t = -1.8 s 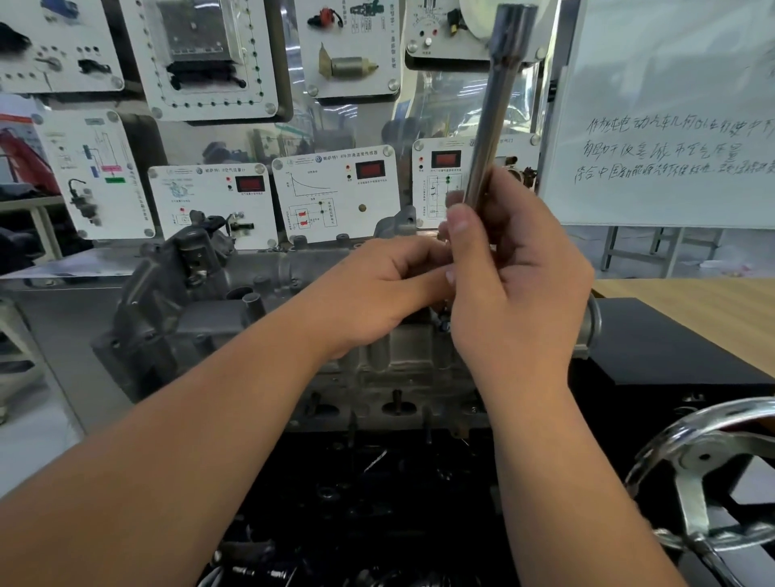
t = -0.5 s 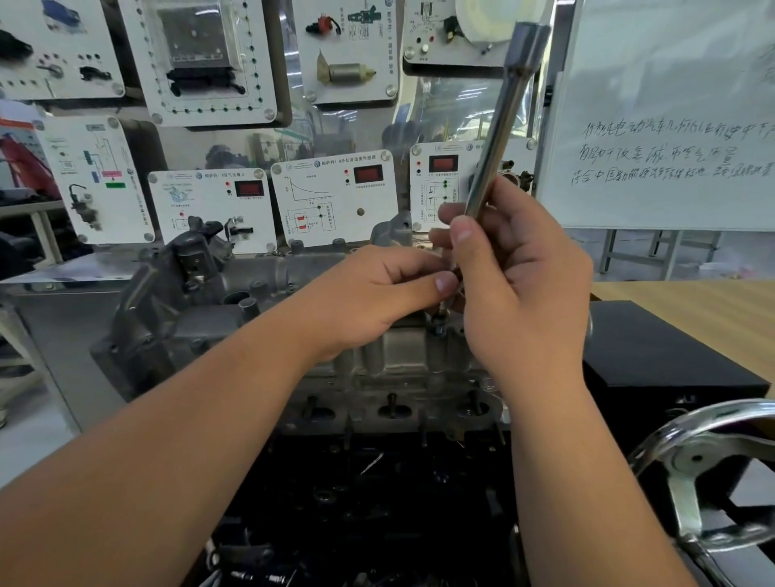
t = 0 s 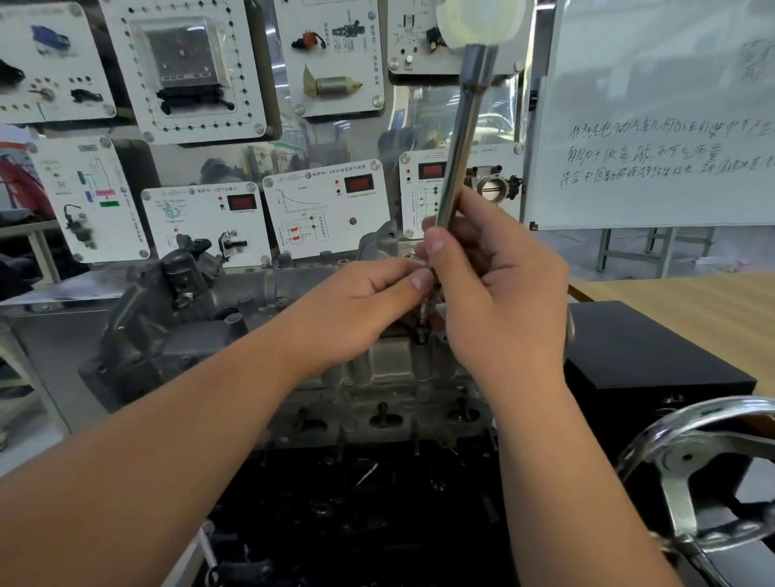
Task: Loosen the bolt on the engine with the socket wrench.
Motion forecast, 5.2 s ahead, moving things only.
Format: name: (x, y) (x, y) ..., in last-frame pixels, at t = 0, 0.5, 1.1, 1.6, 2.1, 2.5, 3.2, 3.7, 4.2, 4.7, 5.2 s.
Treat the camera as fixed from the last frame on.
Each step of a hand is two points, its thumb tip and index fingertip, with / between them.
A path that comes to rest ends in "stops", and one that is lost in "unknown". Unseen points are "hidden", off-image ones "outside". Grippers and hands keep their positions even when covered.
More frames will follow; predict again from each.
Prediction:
long steel socket wrench: (453, 182) (446, 169) (442, 173) (461, 176) (462, 172) (449, 171) (452, 168) (445, 167) (459, 168) (453, 170) (447, 175)
left hand: (434, 272)/(453, 293) (435, 288)/(450, 271) (443, 275)/(458, 279) (436, 266)/(449, 284) (431, 267)/(446, 282) (434, 273)/(446, 271) (439, 282)/(442, 262) (435, 274)/(444, 270) (432, 267)/(457, 279) (434, 267)/(451, 285) (426, 266)/(432, 272)
right hand: (438, 230)/(439, 184) (427, 220)/(437, 179) (420, 231)/(446, 170) (441, 226)/(466, 172) (442, 228)/(445, 183) (421, 227)/(447, 173) (419, 229)/(442, 188) (423, 226)/(455, 168) (435, 223)/(473, 158) (442, 235)/(465, 177) (435, 230)/(453, 178)

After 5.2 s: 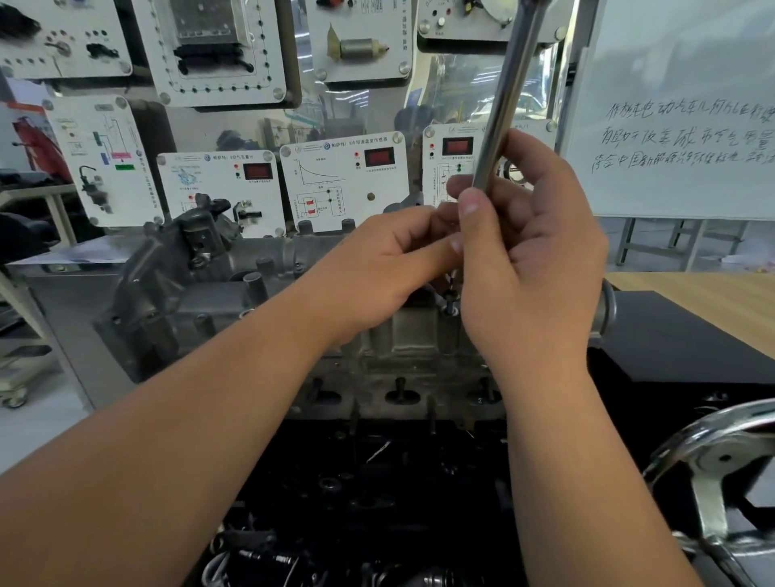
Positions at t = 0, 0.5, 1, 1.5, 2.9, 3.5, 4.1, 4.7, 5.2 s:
long steel socket wrench: (495, 131) (487, 132) (499, 130) (505, 127) (496, 121) (512, 122) (509, 114) (499, 116) (486, 121)
left hand: (461, 237)/(465, 245) (471, 247)/(461, 243) (473, 248)/(467, 248) (468, 252)/(456, 242) (464, 235)/(480, 247) (463, 239)/(484, 249) (468, 236)/(483, 251) (465, 240)/(476, 253) (465, 232)/(470, 247)
right hand: (478, 193)/(502, 134) (465, 186)/(471, 151) (477, 182)/(488, 137) (466, 176)/(470, 148) (481, 187)/(482, 136) (490, 193)/(498, 128) (492, 181)/(525, 102) (475, 190)/(490, 133) (472, 195)/(486, 137)

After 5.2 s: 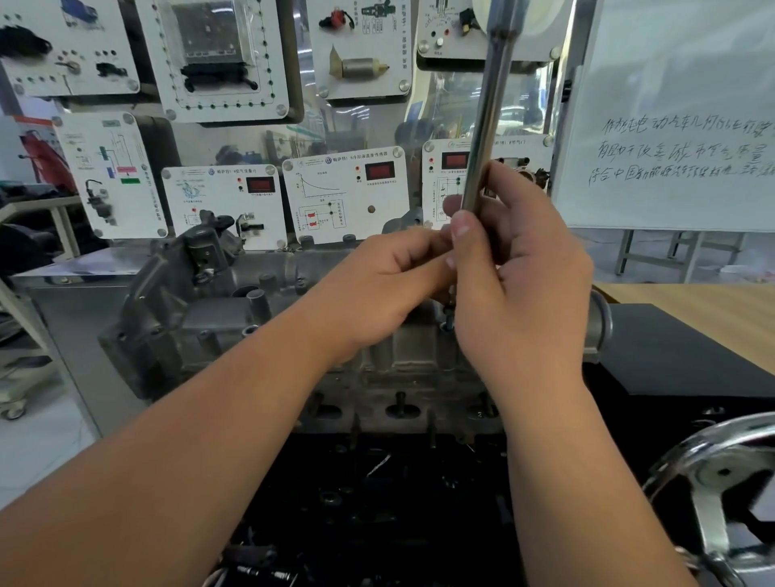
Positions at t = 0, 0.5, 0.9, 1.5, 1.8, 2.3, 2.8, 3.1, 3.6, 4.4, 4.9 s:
long steel socket wrench: (482, 145) (492, 142) (485, 147) (474, 147) (498, 148) (487, 150) (497, 152) (478, 150) (496, 150) (485, 151) (471, 149)
left hand: (463, 250)/(468, 263) (460, 253)/(472, 264) (467, 271)/(467, 260) (455, 268)/(460, 268) (468, 270)/(466, 267) (463, 260)/(486, 264) (459, 258)/(467, 266) (463, 274)/(462, 256) (468, 263)/(473, 271) (472, 265)/(454, 266) (465, 277)/(456, 256)
right hand: (469, 216)/(483, 160) (484, 208)/(497, 154) (465, 216)/(490, 153) (465, 226)/(481, 161) (455, 211)/(500, 144) (450, 211)/(491, 148) (478, 205)/(482, 165) (440, 211)/(479, 149) (459, 203)/(492, 145) (471, 210)/(488, 153) (449, 211)/(466, 167)

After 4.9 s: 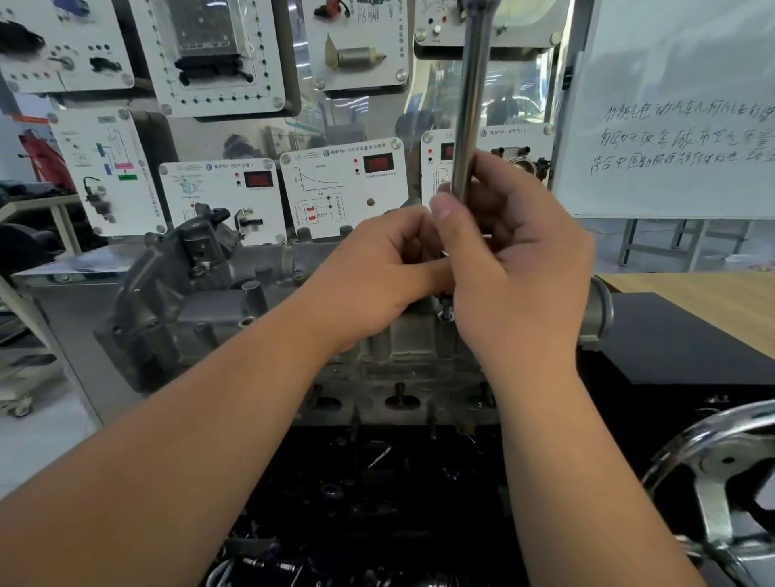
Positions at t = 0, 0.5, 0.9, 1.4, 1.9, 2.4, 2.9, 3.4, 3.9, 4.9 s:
long steel socket wrench: (466, 133) (475, 131) (479, 132) (483, 134) (486, 132) (478, 131) (487, 132) (484, 133) (491, 132) (495, 137)
left hand: (462, 266)/(454, 245) (461, 260)/(454, 250) (457, 261)/(460, 256) (457, 252)/(466, 249) (457, 247)/(464, 255) (463, 255)/(472, 255) (457, 244)/(470, 252) (464, 259)/(458, 257) (467, 255)/(456, 259) (459, 260)/(451, 255)
right hand: (444, 197)/(461, 152) (446, 195)/(469, 138) (456, 190)/(482, 128) (471, 188)/(495, 126) (479, 190)/(493, 138) (469, 196)/(498, 126) (474, 189)/(472, 154) (462, 191)/(461, 163) (476, 193)/(479, 159) (459, 183)/(471, 150)

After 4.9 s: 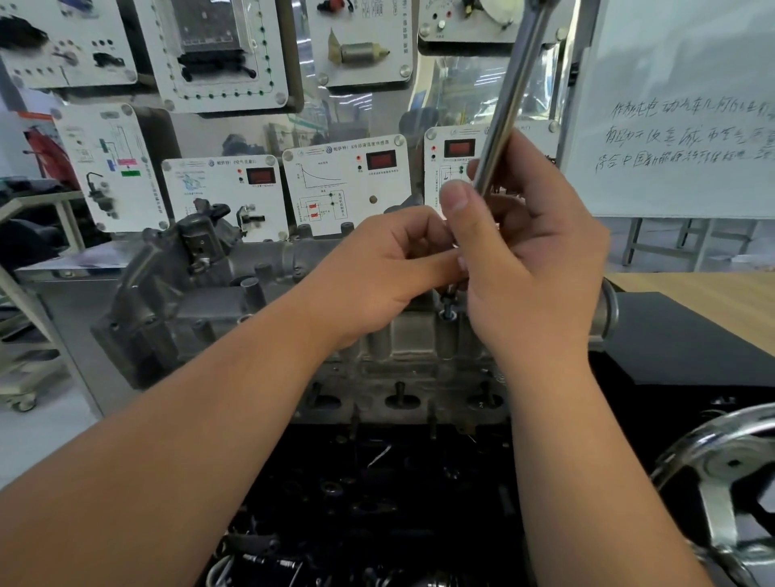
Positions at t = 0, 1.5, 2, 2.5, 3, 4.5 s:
long steel socket wrench: (499, 131) (485, 127) (493, 129) (485, 124) (478, 125) (476, 125)
left hand: (461, 257)/(453, 252) (463, 242)/(476, 255) (459, 242)/(474, 253) (464, 244)/(477, 243) (456, 238)/(474, 253) (457, 249)/(464, 247)
right hand: (462, 177)/(474, 144) (481, 182)/(494, 129) (488, 180)/(490, 138) (475, 186)/(488, 133) (479, 189)/(507, 116) (471, 191)/(475, 142)

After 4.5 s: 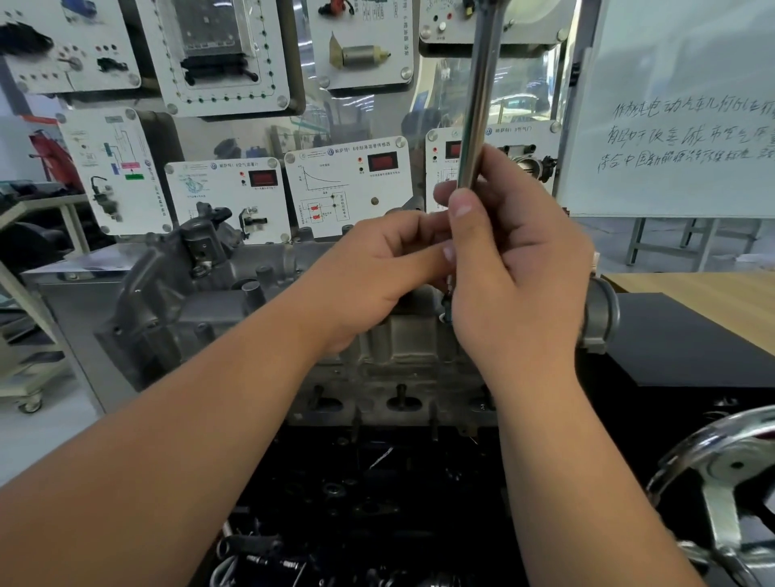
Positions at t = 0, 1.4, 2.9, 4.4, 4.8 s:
left hand: (457, 252)/(464, 250) (461, 254)/(466, 255) (477, 266)/(447, 262) (460, 255)/(464, 241) (460, 245)/(467, 259)
right hand: (470, 194)/(474, 146) (460, 184)/(490, 126) (464, 193)/(473, 156) (445, 185)/(481, 128) (473, 186)/(455, 187)

